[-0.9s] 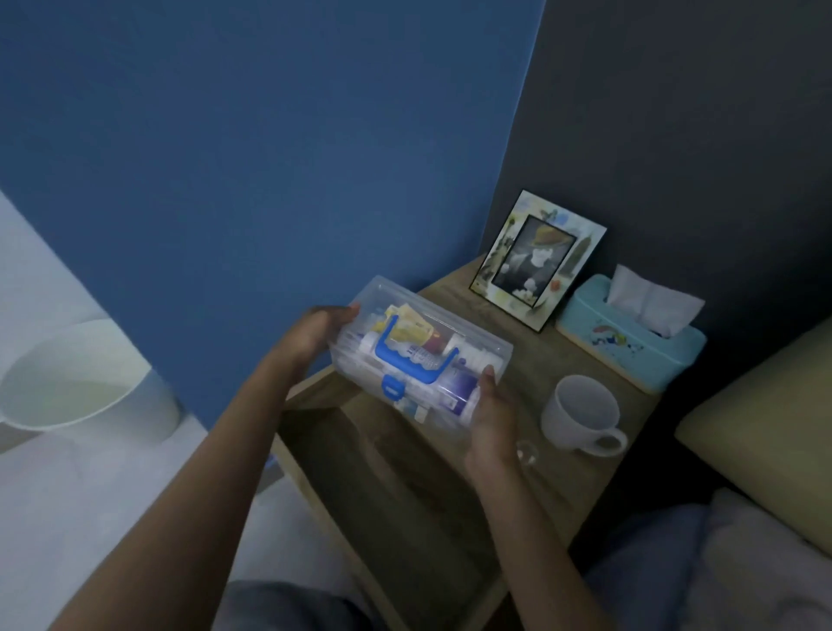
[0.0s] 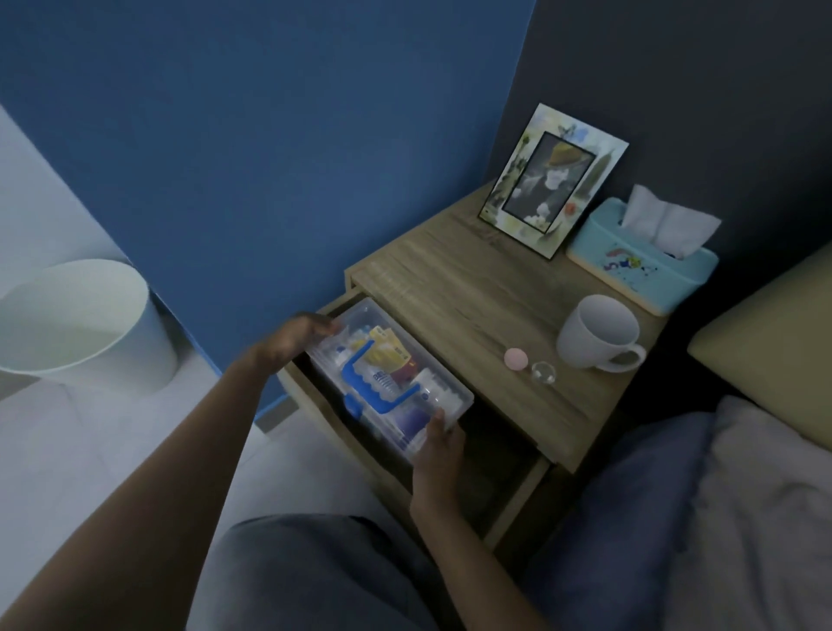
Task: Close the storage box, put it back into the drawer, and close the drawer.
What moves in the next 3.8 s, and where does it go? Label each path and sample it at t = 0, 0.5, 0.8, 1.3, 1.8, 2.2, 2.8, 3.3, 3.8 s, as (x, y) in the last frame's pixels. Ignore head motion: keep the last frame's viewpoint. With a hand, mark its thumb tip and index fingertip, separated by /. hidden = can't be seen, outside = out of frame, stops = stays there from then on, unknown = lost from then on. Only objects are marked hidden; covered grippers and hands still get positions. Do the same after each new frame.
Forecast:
clear plastic storage box with blue handle: (387, 376) (393, 386) (395, 389) (396, 387) (400, 392) (415, 372) hidden hidden hidden
wooden nightstand drawer: (413, 427) (413, 427) (413, 427) (413, 427) (408, 432) (421, 416) (428, 380) (428, 381) (435, 387)
left hand: (337, 328)/(346, 334) (351, 338)/(354, 342) (354, 342)/(358, 344) (362, 320)/(369, 321) (331, 364)/(289, 368) (364, 344)/(337, 337) (400, 310)/(397, 309) (406, 305)/(395, 302) (409, 308)/(386, 302)
right hand: (431, 413)/(437, 407) (430, 413)/(439, 410) (434, 416)/(437, 414) (436, 395)/(444, 368) (430, 340)/(454, 311) (436, 340)/(454, 310) (432, 343)/(454, 309) (432, 344)/(453, 312) (429, 333)/(455, 309)

